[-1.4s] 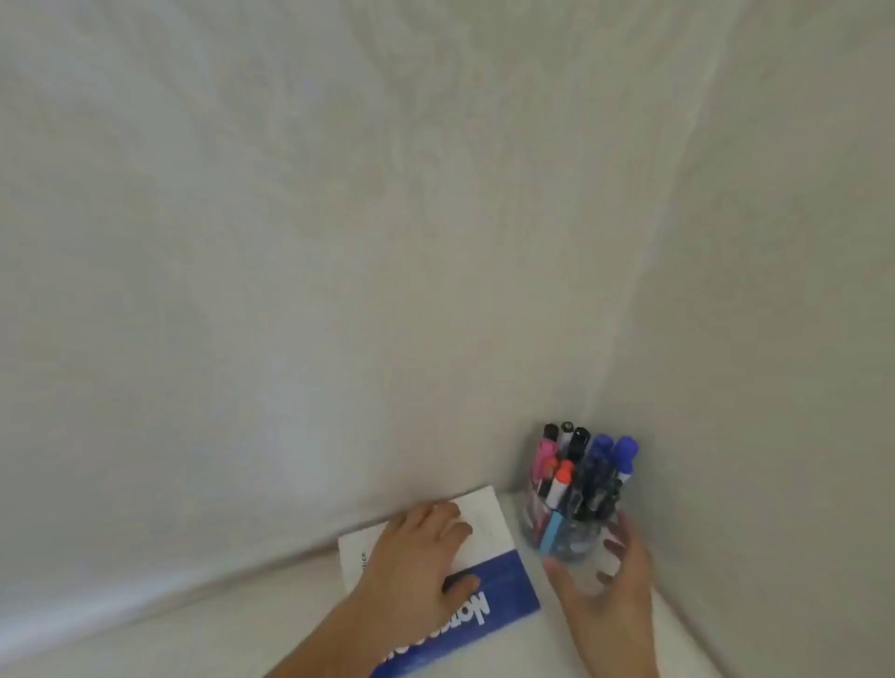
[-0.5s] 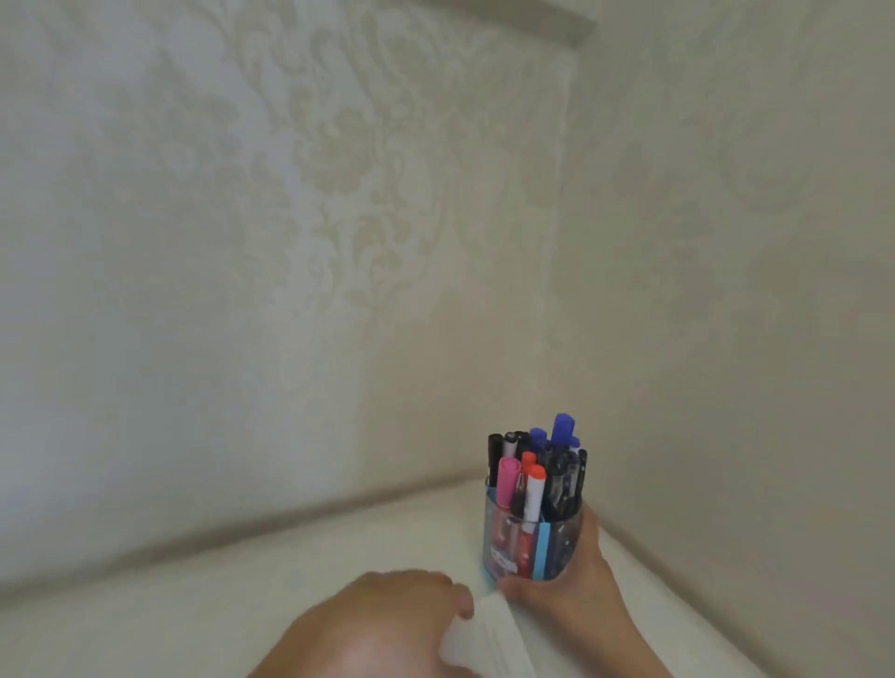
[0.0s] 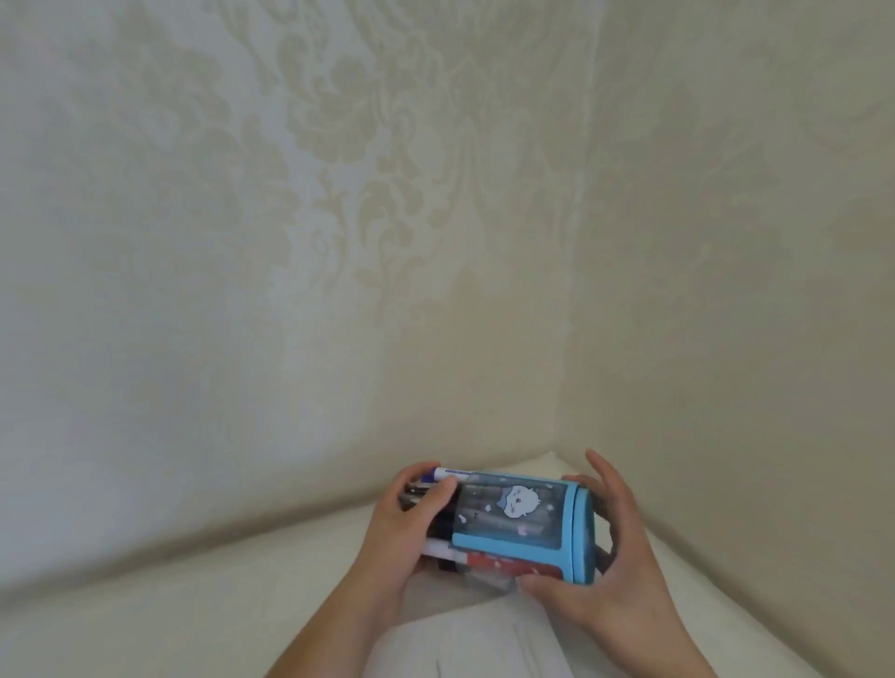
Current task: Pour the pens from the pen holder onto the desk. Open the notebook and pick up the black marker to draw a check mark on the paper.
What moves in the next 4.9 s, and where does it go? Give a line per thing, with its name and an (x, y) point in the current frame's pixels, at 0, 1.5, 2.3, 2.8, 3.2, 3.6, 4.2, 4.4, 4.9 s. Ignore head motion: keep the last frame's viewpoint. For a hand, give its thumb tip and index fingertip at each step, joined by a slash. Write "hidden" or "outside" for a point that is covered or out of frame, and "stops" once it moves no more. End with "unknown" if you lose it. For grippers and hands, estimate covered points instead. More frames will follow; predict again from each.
blue plastic pen holder: (523, 527) (580, 440) (454, 491) (506, 477) (647, 398) (640, 404) (559, 463) stops
blue and white notebook: (473, 643) (473, 643) (473, 643) (473, 643) (473, 643) (473, 643) (473, 643) (473, 643) outside
bunch of assorted pens and markers: (447, 514) (384, 539) (338, 553) (338, 553) (338, 553) (338, 553) (385, 553) (381, 553) (366, 565)
blue-capped marker with gold and red label: hidden hidden hidden hidden (584, 486) (580, 491) (438, 513) (429, 520) (418, 537)
blue-capped marker with gold-brown label: hidden (474, 487) hidden hidden (450, 481) stops
left hand: (458, 479)/(450, 468) (451, 549)/(434, 484) (498, 530)/(442, 471) (526, 542)/(471, 447) (557, 496)/(575, 471) (553, 484)/(560, 471) (433, 517)/(440, 498) (432, 525)/(436, 492) (401, 670)/(397, 604)
right hand: (522, 599)/(576, 462) (609, 395)/(615, 403) (484, 397)/(439, 431) (491, 489)/(524, 353) (599, 394)/(687, 315) (597, 401)/(695, 322) (535, 459)/(576, 398) (541, 457)/(582, 407) outside

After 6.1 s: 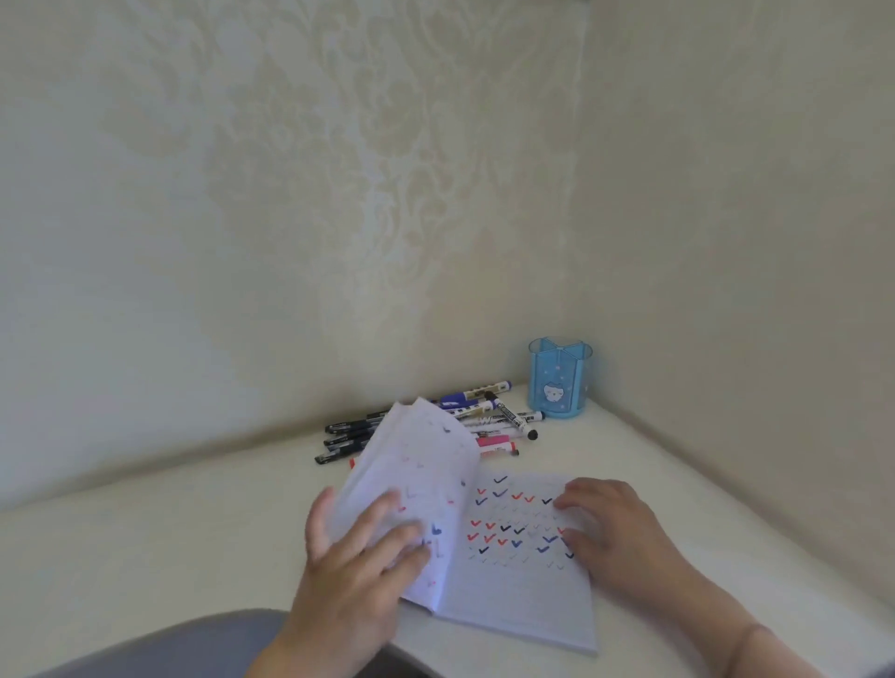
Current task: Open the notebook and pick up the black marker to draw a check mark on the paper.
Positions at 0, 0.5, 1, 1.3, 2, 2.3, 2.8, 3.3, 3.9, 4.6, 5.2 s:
blue and white notebook: (461, 538) (467, 524) (478, 514) (473, 516) (496, 556) (496, 556) (496, 556) (492, 554) (488, 539) (480, 498) (480, 498)
black whiteboard marker: (512, 417) (512, 417) (516, 410) (589, 434) (556, 435) (564, 441) (572, 447) (575, 512) (585, 491) (572, 461) (553, 449)
black marker cap: hidden hidden hidden (564, 457) (528, 467) (513, 471) (489, 478) (486, 484) (494, 476) (517, 457) (507, 433)
left hand: (381, 554)/(421, 551) (451, 554)/(436, 539) (460, 601)/(451, 584) (429, 530)/(480, 511) (538, 448)/(528, 453) (538, 454)/(543, 454) (499, 502)/(508, 497) (497, 553)/(516, 508) (508, 528)/(524, 489) (524, 459)/(531, 458) (523, 466)/(524, 427)
right hand: (562, 531)/(549, 503) (536, 467)/(533, 476) (539, 413)/(536, 417) (616, 369)/(601, 384) (528, 413)/(547, 438) (528, 425)/(552, 444) (515, 457)/(547, 473) (520, 516)/(551, 530) (521, 504)/(560, 508) (555, 454)/(553, 458) (555, 449)/(530, 437)

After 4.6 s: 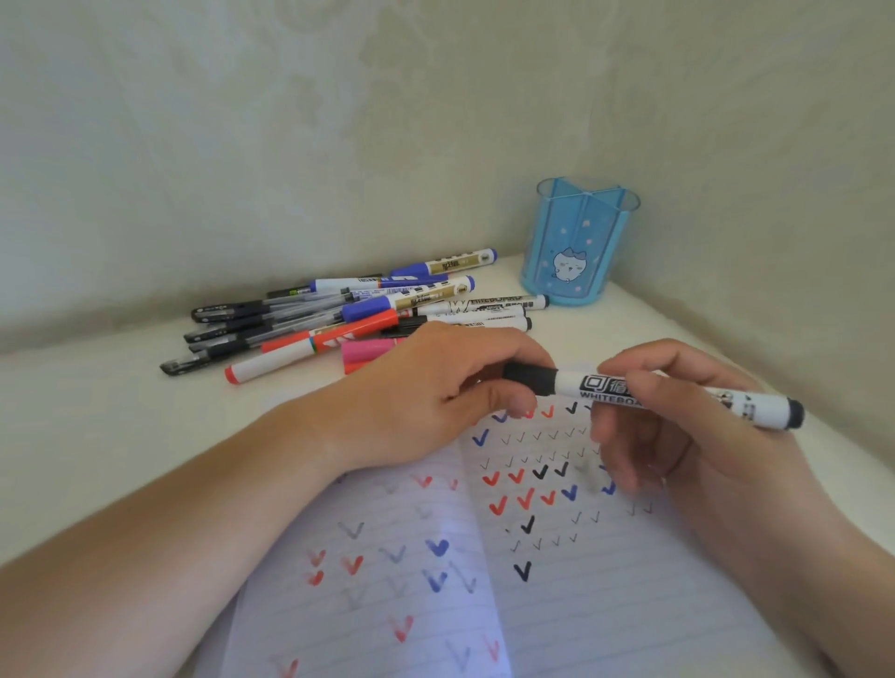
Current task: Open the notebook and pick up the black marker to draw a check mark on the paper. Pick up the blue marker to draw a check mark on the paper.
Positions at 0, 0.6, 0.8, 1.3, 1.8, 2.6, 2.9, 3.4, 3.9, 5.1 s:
black whiteboard marker: (650, 394) (632, 376) (667, 336) (691, 366) (677, 356) stops
blue-capped marker with gold and red label: (408, 299) (408, 299) (408, 299) (412, 294) (614, 411) (688, 455) (692, 437) (697, 411) (702, 388) (641, 382)
black marker cap: (529, 379) (528, 335) (676, 250) (659, 326) stops
blue marker cap: hidden hidden hidden hidden (515, 395) (471, 408) (482, 402) (501, 393) (519, 383) (530, 377)
left hand: (543, 383)/(552, 379) (532, 390)/(533, 322) (478, 350)/(463, 297) (395, 298)/(386, 279) (552, 409)/(562, 400) (494, 426)/(517, 446) unknown
right hand: (643, 391)/(610, 388) (664, 385)/(563, 344) (744, 293)/(637, 308) (676, 384)/(671, 353) (618, 426)/(555, 365) (601, 512)/(623, 488) unknown

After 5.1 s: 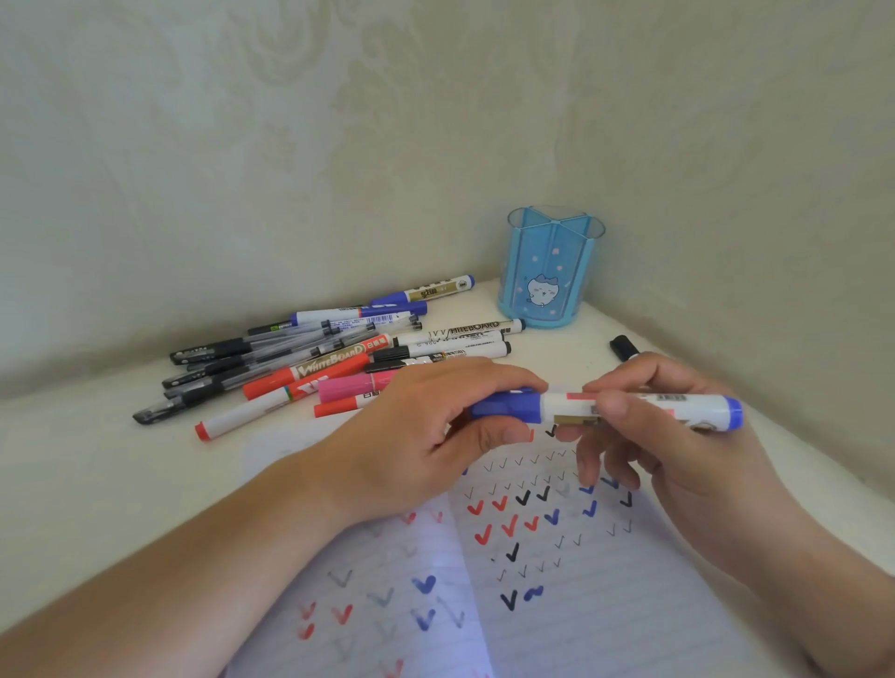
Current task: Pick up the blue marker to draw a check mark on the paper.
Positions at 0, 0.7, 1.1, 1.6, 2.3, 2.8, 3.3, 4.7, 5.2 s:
blue-capped marker with gold and red label: (608, 410) (605, 406) (595, 410) (677, 384) hidden hidden (698, 389) stops
blue and white marker: (359, 313) (359, 313) (359, 313) (359, 313) (358, 312) (480, 307) (555, 383) (571, 376) (581, 395)
blue marker cap: (506, 407) (499, 402) (530, 385) (644, 351) hidden hidden (647, 351) stops
slim dark blue marker cap: hidden hidden hidden hidden hidden (543, 297) (621, 382) (476, 400) (475, 419)
left hand: (531, 410)/(540, 375) (537, 406)/(549, 390) (516, 423)/(524, 358) (421, 354)/(401, 335) (411, 353)/(418, 333) (462, 335)/(452, 317) (520, 402)/(515, 398) (518, 402)/(520, 389) (536, 418)/(522, 422)
right hand: (616, 396)/(592, 402) (635, 413)/(586, 400) (580, 418)/(589, 368) (660, 393)/(675, 382) (425, 299)/(414, 292) (547, 298)/(541, 286) (514, 394)/(540, 394) (566, 379)/(575, 380) (543, 399)/(585, 405)

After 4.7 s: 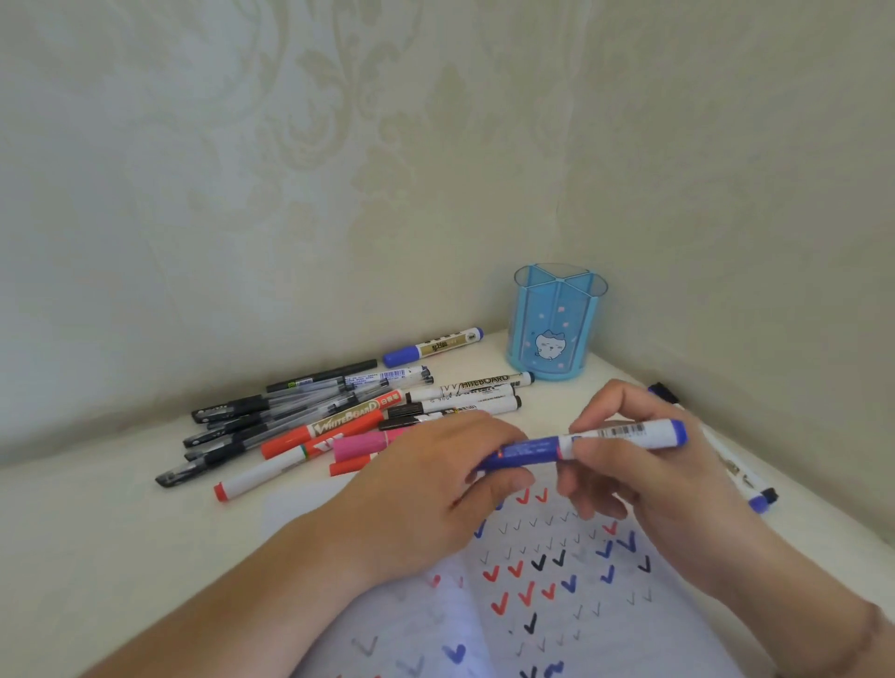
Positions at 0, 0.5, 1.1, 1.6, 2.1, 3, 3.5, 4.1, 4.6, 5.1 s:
blue and white marker: (580, 446) (592, 467) (674, 420) (732, 600) (713, 605) (651, 533) (647, 529) (613, 453) (546, 524) hidden
slim dark blue marker cap: (488, 461) (488, 482) (486, 457) (501, 499) (504, 504) (523, 500) (519, 484) (511, 459) (437, 560) hidden
left hand: (530, 464)/(531, 449) (548, 484)/(534, 484) (513, 463)/(528, 415) (522, 517)/(533, 496) (523, 520)/(538, 495) (547, 511)/(559, 476) (542, 484)/(572, 451) (543, 470)/(563, 425) (166, 612)/(203, 516) outside
right hand: (575, 446)/(584, 445) (554, 471)/(595, 473) (658, 422)/(603, 409) (626, 612)/(666, 642) (622, 621)/(665, 645) (629, 531)/(601, 503) (607, 519)/(580, 497) (674, 454)/(705, 455) (674, 401)/(671, 420) unknown

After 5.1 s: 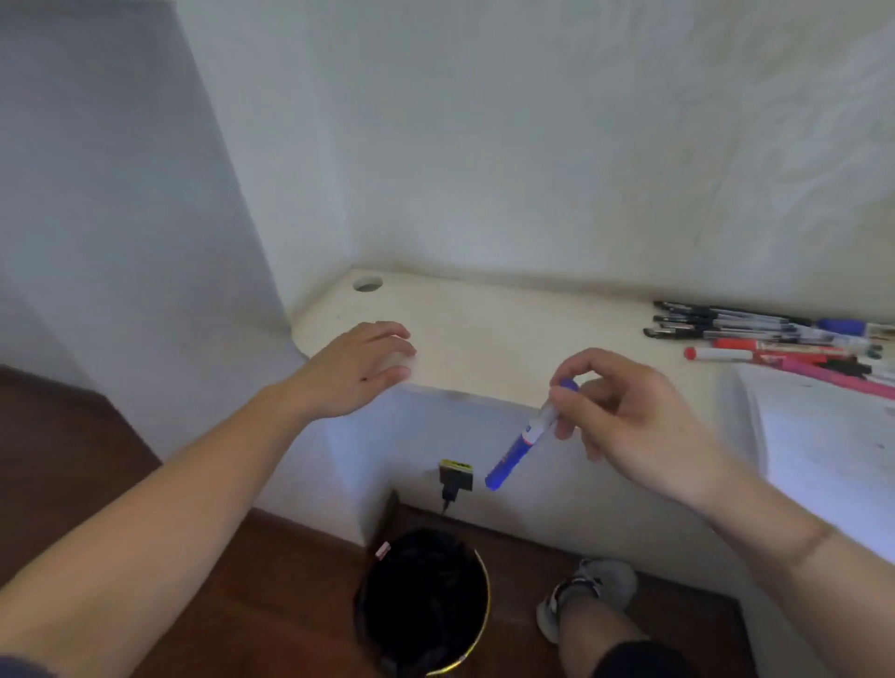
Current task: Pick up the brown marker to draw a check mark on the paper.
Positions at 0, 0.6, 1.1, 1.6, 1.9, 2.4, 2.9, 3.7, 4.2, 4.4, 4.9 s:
blue and white notebook: (832, 454) (832, 454) (832, 454) (832, 454) (832, 454) (832, 454) (832, 454) outside outside (868, 546) outside
blue-capped marker with gold-brown label: (860, 328) (860, 328) (860, 328) (860, 328) (860, 343) outside outside outside outside outside outside
blue marker cap: hidden hidden (869, 320) (869, 320) (853, 329) outside outside outside outside outside outside
left hand: (408, 367)/(412, 358) (473, 330)/(480, 316) outside outside/(893, 396) outside outside outside outside outside outside/(880, 501) outside
right hand: (551, 389)/(553, 396) outside/(855, 240) outside outside outside outside outside outside outside outside outside

